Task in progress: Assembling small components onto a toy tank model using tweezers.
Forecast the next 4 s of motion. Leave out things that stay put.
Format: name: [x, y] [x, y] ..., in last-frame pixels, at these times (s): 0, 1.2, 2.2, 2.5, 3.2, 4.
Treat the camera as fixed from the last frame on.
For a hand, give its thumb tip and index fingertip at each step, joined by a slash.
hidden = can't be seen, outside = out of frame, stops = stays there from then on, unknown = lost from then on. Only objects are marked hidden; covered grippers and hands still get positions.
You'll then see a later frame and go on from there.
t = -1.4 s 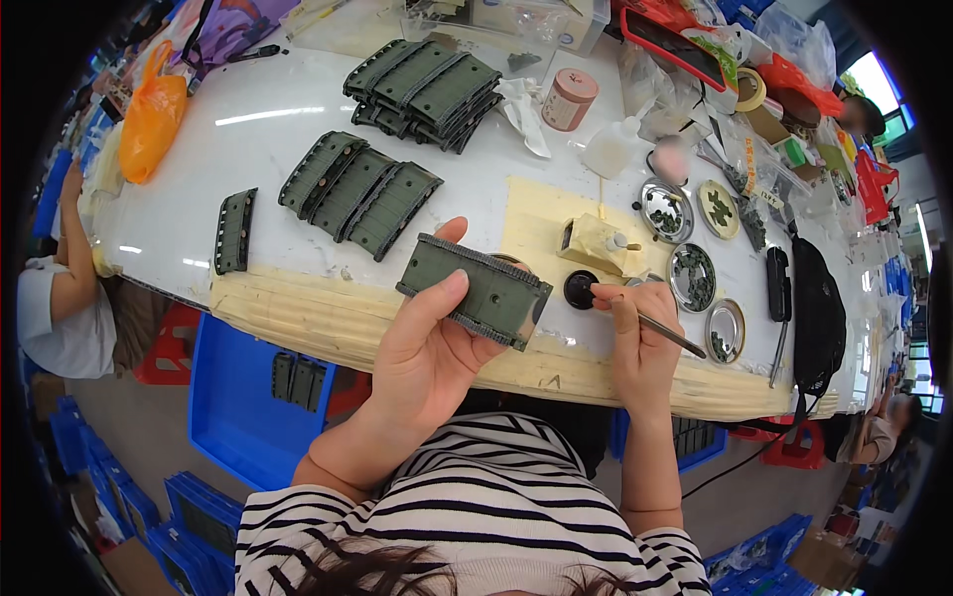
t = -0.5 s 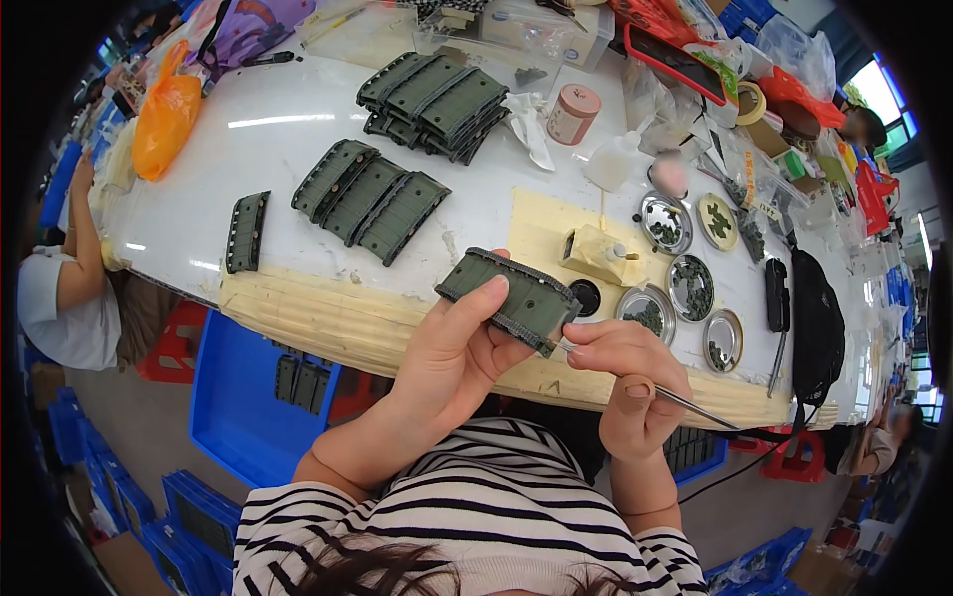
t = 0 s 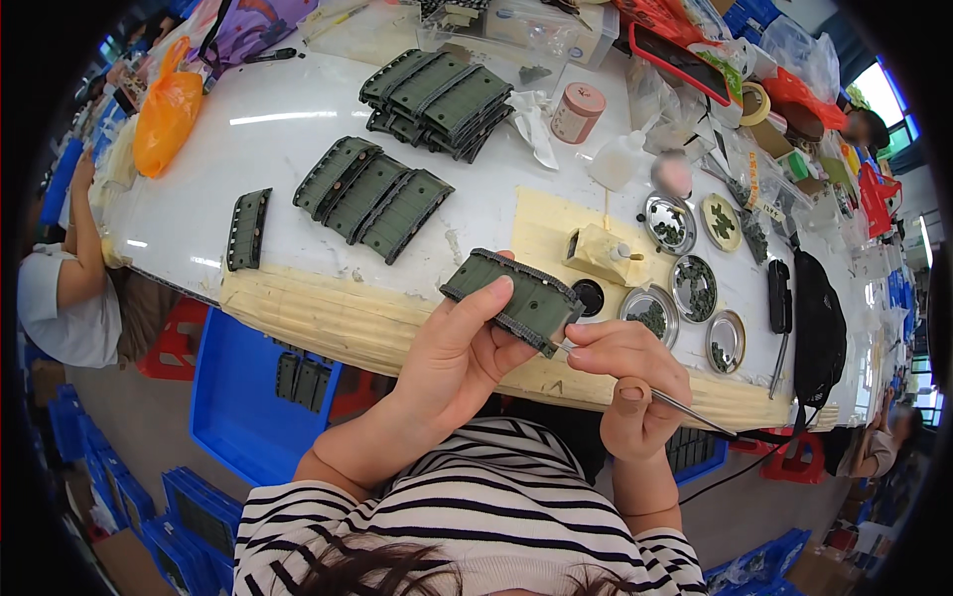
green toy tank hull: [514, 301] hidden [542, 318] [537, 313] [523, 266] [530, 244]
metal tweezers: [652, 392] [627, 442] [628, 447] [675, 453] [660, 451] [652, 449]
right hand: [613, 376]/[579, 352] [577, 436]/[573, 386] [584, 471]/[586, 420] [658, 487]/[658, 429] [653, 483]/[642, 410] [636, 480]/[630, 398]

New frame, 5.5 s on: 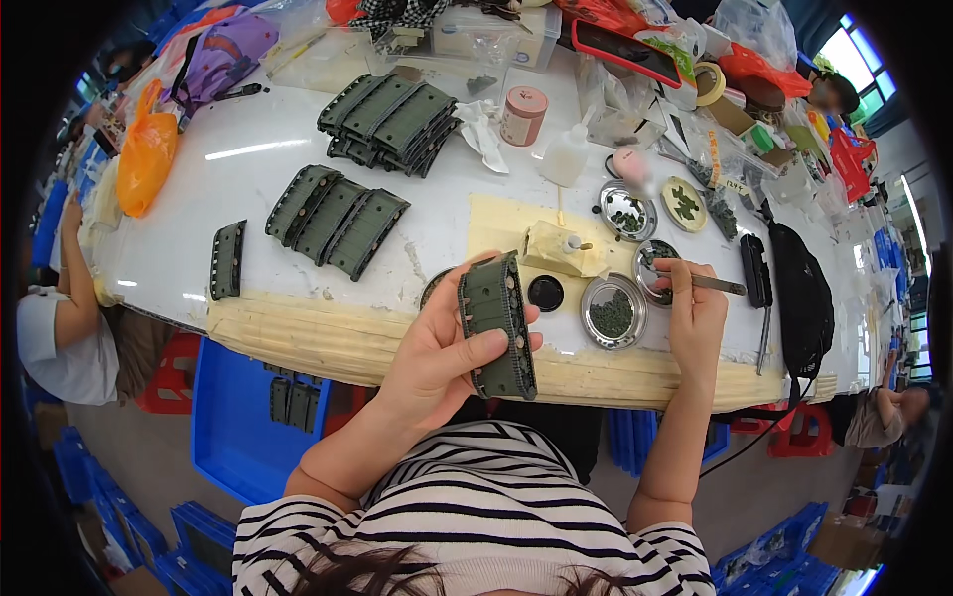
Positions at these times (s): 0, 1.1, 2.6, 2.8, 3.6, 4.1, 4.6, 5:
green toy tank hull: [497, 326] [520, 364] [515, 352] [515, 353] [510, 354] [512, 355] [517, 338] [517, 337]
metal tweezers: [700, 280] [594, 439] [612, 417] [614, 417] [607, 410] [608, 409] [647, 417] [653, 419]
left hand: [496, 331]/[503, 274] [528, 344]/[514, 382] [521, 366]/[531, 331] [522, 365]/[535, 327] [515, 363]/[526, 325] [516, 363]/[528, 326] [519, 358]/[518, 320] [518, 358]/[518, 321]
right hand: [681, 266]/[662, 267] [539, 440]/[532, 398] [557, 409]/[560, 366] [557, 411]/[560, 368] [557, 393]/[556, 363] [562, 389]/[557, 359] [588, 428]/[602, 375] [599, 428]/[618, 372]

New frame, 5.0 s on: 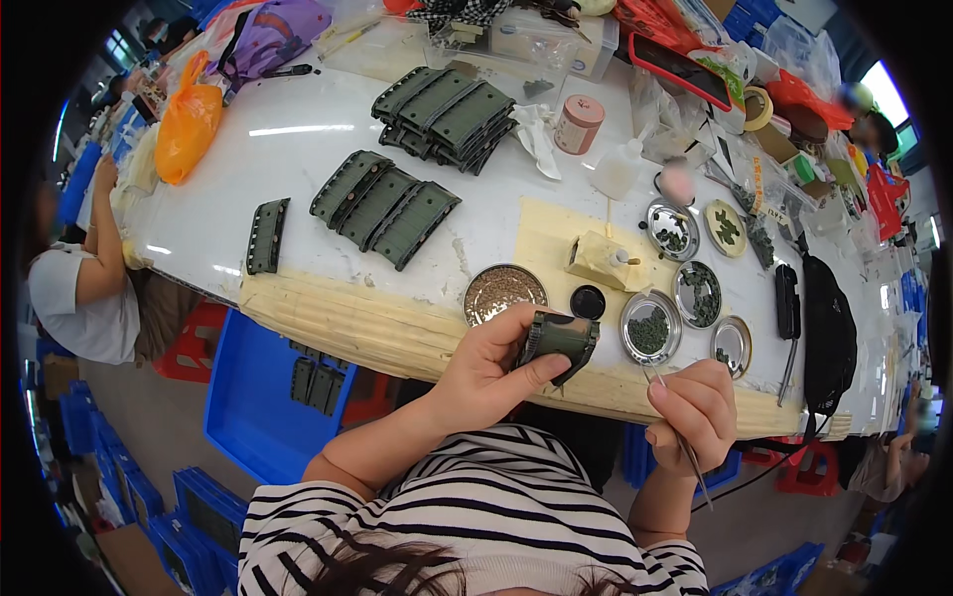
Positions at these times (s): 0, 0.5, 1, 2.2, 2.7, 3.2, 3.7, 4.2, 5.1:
green toy tank hull: [558, 344] [555, 344] [555, 344] [554, 344] [554, 345] [551, 358] [551, 356] [551, 357] [551, 370]
metal tweezers: [682, 438] [674, 434] [671, 433] [664, 433] [664, 434] [763, 364] [766, 351] [771, 352] [769, 340]
left hand: [557, 365]/[560, 328] [556, 364]/[562, 328] [555, 364]/[561, 329] [557, 363]/[566, 327] [557, 361]/[567, 325] [556, 362]/[571, 329] [556, 360]/[547, 277] [554, 361]/[501, 251] [560, 382]/[581, 378]
right hand: [629, 442]/[653, 389] [618, 433]/[644, 382] [615, 429]/[640, 380] [608, 430]/[630, 382] [612, 429]/[633, 381] [747, 347]/[736, 346] [745, 334]/[738, 346] [751, 331]/[739, 341] [746, 323]/[735, 339]

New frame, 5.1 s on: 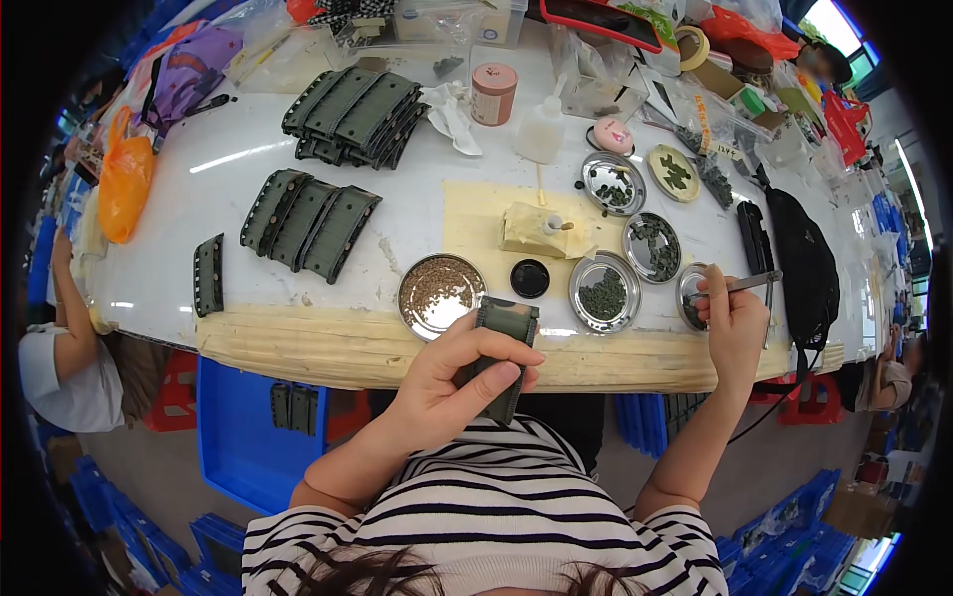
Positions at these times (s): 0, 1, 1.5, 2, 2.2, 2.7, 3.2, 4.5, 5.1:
green toy tank hull: [499, 358] [523, 347] [523, 347] [521, 352] [521, 351] [528, 335] [531, 309] [482, 340] [494, 357]
metal tweezers: [740, 283] [642, 364] [640, 370] [575, 423] [574, 422] [576, 429] [551, 442] [607, 278] [638, 315]
thin glue applicator needle: [566, 225] [566, 225] [566, 225] [566, 225] [566, 225] hidden hidden [562, 223] [553, 290]
left hand: [510, 369]/[532, 360] [517, 344]/[530, 366] [514, 337]/[532, 307] [535, 370]/[528, 286] [533, 369]/[526, 287] [539, 366]/[516, 269] [553, 372]/[499, 258] [456, 292]/[508, 298] [475, 297]/[543, 300]
right hand: [712, 269]/[704, 287] [582, 358]/[562, 340] [582, 372]/[565, 347] [531, 396]/[525, 364] [531, 396]/[522, 366] [526, 422]/[536, 362] [535, 403]/[516, 354] [570, 230]/[580, 216] [573, 274]/[577, 267]

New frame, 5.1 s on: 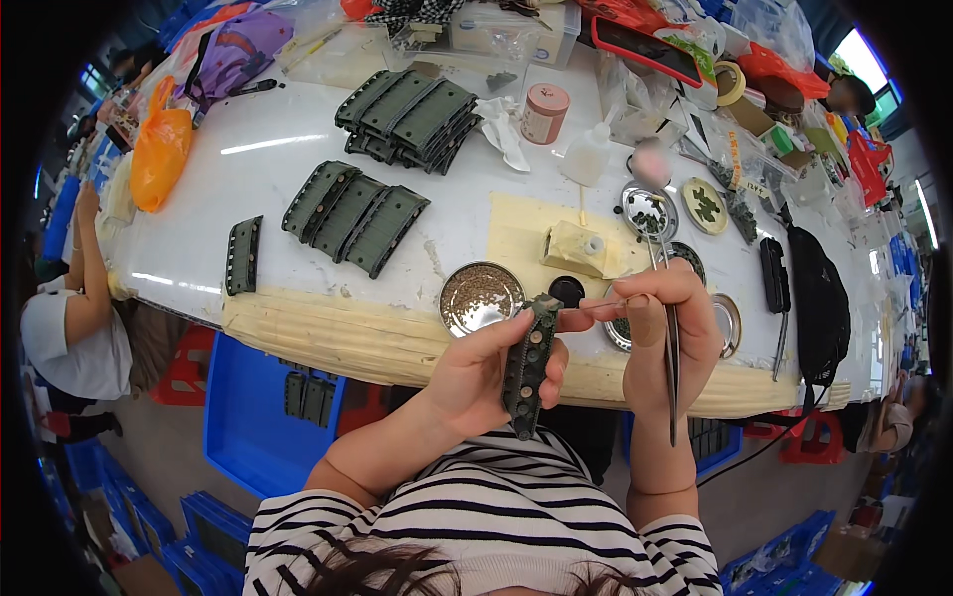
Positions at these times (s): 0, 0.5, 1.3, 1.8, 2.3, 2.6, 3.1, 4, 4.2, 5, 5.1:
green toy tank hull: [529, 365] [526, 365] [527, 361] [527, 361] [540, 341] [527, 342] stops
metal tweezers: [670, 335] [674, 335] [664, 329] [657, 325] [639, 289] [693, 335] [658, 336] [700, 326] [690, 325] [655, 325] [667, 319]
thin glue applicator needle: [599, 305] [595, 298] [591, 295] [584, 294] [607, 245] [610, 281] [584, 319] [610, 302] [607, 304] [579, 307] [585, 294]
left hand: [516, 306]/[579, 315] [514, 307]/[579, 317] [516, 302]/[579, 309] [518, 302]/[580, 311] [512, 298]/[565, 290] [548, 356]/[549, 298] [554, 366]/[550, 300] stops
right hand: [615, 293]/[619, 286] [621, 282]/[627, 277] [611, 284]/[614, 278] [606, 279]/[610, 276] [625, 234]/[632, 230] [640, 280]/[646, 277] [624, 293]/[610, 295] [684, 266]/[659, 272] [669, 272]/[648, 277] [610, 276]/[611, 284] [632, 264]/[626, 275]

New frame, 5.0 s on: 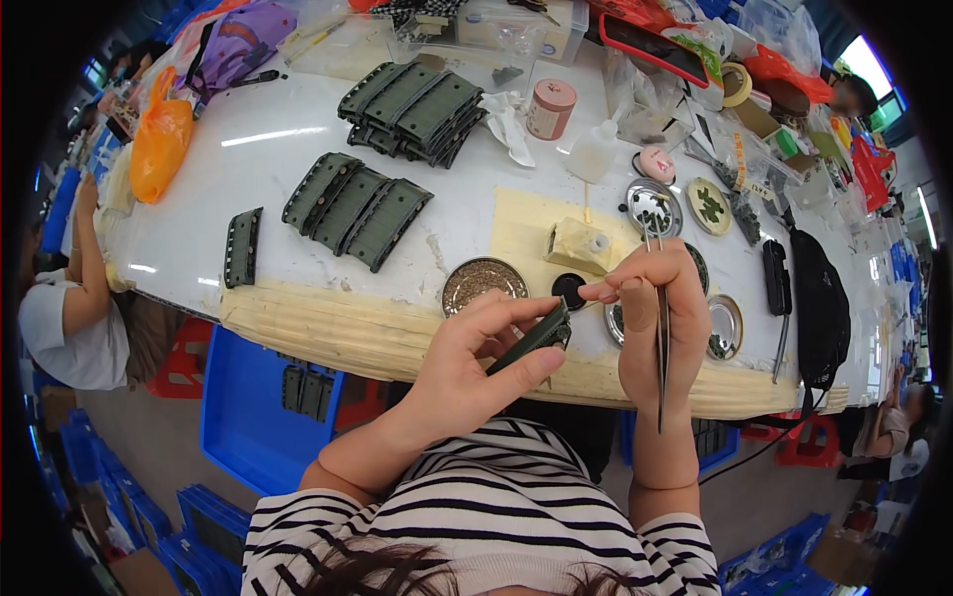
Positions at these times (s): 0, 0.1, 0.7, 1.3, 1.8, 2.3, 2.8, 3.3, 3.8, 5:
green toy tank hull: [533, 341] [532, 341] [542, 335] [546, 344] [272, 293] [254, 262] [256, 275] stops
metal tweezers: [661, 325] [673, 320] [632, 289] [682, 298] [710, 337] [716, 353] [685, 376] [638, 386] [631, 415] [687, 349]
green toy tank hull: [389, 223] [389, 223] [389, 223] [389, 223] [389, 223] [389, 223] [417, 239] [539, 380] [532, 367] [559, 373]
thin glue applicator needle: [585, 305] [591, 292] [603, 236] [612, 248] stops
left hand: [554, 359]/[556, 303] [554, 359]/[556, 303] [534, 335]/[557, 304] [507, 336]/[562, 308] [309, 302]/[278, 270] [271, 254]/[243, 246] [401, 273]/[386, 264] [427, 374]/[511, 286] [512, 387]/[545, 319] [557, 348]/[566, 362]
right hand: [617, 275]/[617, 283] [639, 263]/[632, 274] [610, 235]/[618, 224] [651, 239]/[658, 236] [690, 281]/[682, 279] [698, 310]/[688, 299] [625, 359]/[652, 341] [548, 424]/[614, 396] [563, 432]/[613, 396] [659, 330]/[626, 333]

